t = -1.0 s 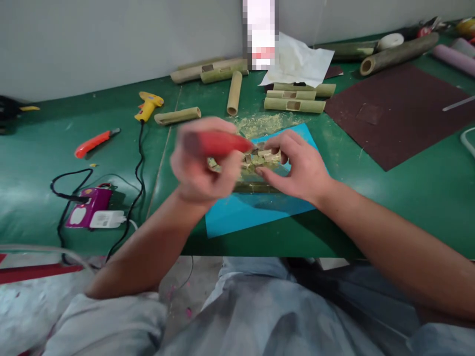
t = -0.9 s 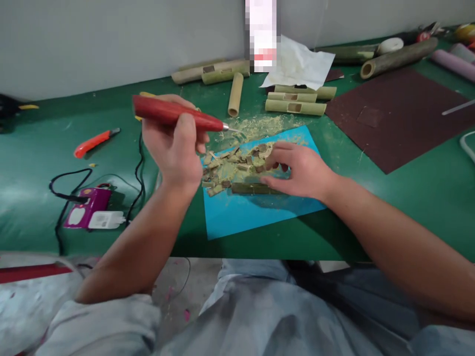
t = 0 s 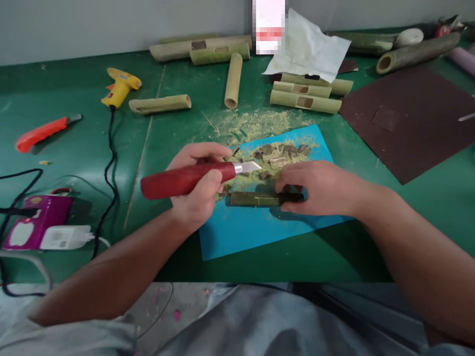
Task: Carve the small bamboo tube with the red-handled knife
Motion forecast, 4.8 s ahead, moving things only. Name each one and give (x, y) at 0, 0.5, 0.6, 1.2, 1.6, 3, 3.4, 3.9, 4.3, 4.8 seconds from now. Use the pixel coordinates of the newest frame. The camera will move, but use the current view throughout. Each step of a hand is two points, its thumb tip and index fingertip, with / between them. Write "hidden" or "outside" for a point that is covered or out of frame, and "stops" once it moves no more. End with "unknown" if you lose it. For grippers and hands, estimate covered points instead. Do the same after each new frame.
red-handled carving knife: (214, 174) (231, 197) (230, 198) (232, 198) (234, 198) (222, 198) (215, 195) (225, 199) (230, 201) (212, 207)
small dark green bamboo tube: (263, 200) (269, 200) (269, 201) (270, 203) (277, 200) (270, 203) (266, 203) (275, 203) (278, 203) (266, 203)

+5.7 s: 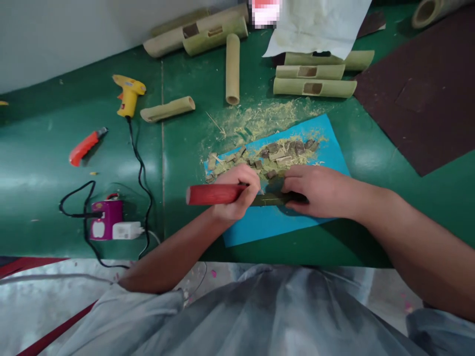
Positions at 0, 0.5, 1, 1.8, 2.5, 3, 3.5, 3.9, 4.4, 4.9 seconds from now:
red-handled carving knife: (220, 194) (235, 197) (243, 204) (235, 195) (220, 190) (212, 192) (242, 199) (243, 200) (242, 200) (239, 191)
left hand: (256, 189)/(256, 195) (265, 195)/(267, 188) (270, 198)/(272, 196) (266, 191)/(265, 190) (248, 181)/(249, 182) (228, 177)/(239, 180) (270, 196)/(269, 195) (271, 196)/(269, 197) (274, 197)/(272, 200) (271, 190)/(269, 194)
right hand: (289, 202)/(288, 201) (291, 199)/(288, 199) (290, 197)/(286, 197) (281, 198)/(278, 191) (284, 176)/(290, 183) (289, 168)/(292, 174) (282, 197)/(278, 190) (281, 198)/(276, 191) (280, 197)/(277, 191) (279, 195)/(275, 190)

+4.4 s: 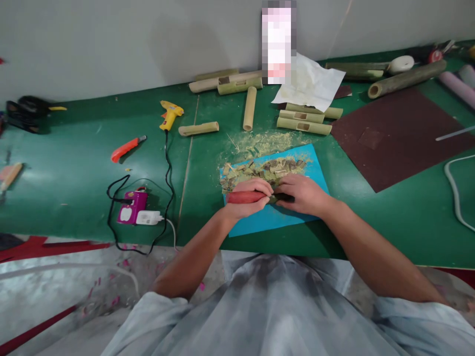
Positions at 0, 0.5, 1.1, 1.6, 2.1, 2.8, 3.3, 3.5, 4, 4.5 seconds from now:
red-handled carving knife: (247, 197) (245, 191) (238, 189) (237, 189) (237, 188) (243, 191) (247, 192) (247, 192) (239, 190) (246, 192)
left hand: (271, 197)/(269, 199) (269, 192)/(267, 195) (265, 190)/(258, 197) (263, 186)/(255, 198) (263, 184)/(255, 196) (270, 190)/(265, 195) (269, 193)/(270, 194) (268, 192)/(269, 195) (264, 188)/(258, 196) (271, 192)/(269, 195)

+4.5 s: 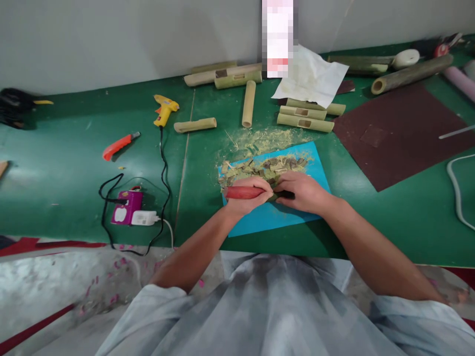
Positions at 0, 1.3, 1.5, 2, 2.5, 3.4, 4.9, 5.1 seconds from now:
left hand: (272, 192)/(269, 194) (271, 191)/(269, 194) (273, 193)/(271, 193) (274, 194)/(271, 193) (269, 188)/(266, 195) (262, 186)/(257, 196) (271, 193)/(270, 193) (273, 194)/(271, 194)

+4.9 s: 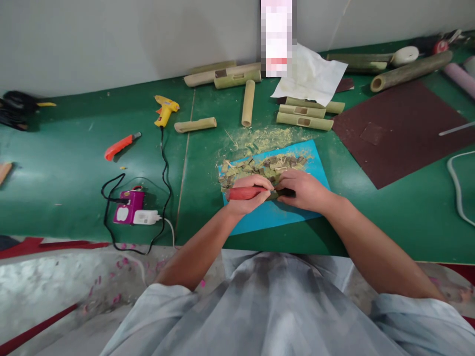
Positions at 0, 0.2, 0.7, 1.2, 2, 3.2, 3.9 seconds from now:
red-handled carving knife: (247, 193) (248, 193) (240, 193) (241, 190) (241, 192) hidden (249, 205)
left hand: (271, 191)/(270, 191) (273, 192)/(271, 193) (265, 188)/(262, 196) stops

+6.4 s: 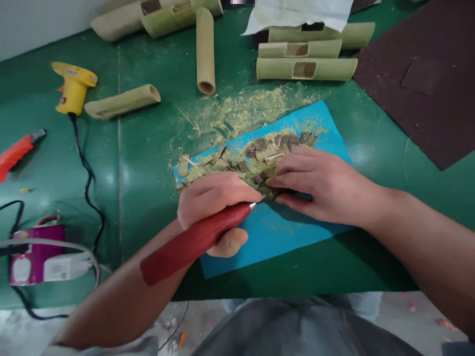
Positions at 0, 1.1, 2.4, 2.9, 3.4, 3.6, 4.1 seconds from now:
red-handled carving knife: (201, 239) (198, 240) (214, 215) (214, 222) (242, 241) (249, 243) (254, 248)
small dark green bamboo tube: (268, 193) (266, 191) (272, 188) (271, 194) (268, 193) (272, 195) (277, 204)
left hand: (255, 240)/(264, 205) (261, 203)/(263, 213) (277, 210)/(266, 202) (267, 216)/(267, 201) (280, 219)/(272, 203) (286, 225)/(275, 206) (289, 234)/(278, 211)
right hand: (276, 194)/(270, 193) (275, 191)/(279, 197) (278, 188)/(280, 193) (276, 193)/(277, 191) (280, 161)/(275, 154) (270, 138)/(268, 135) (249, 134)/(247, 137)

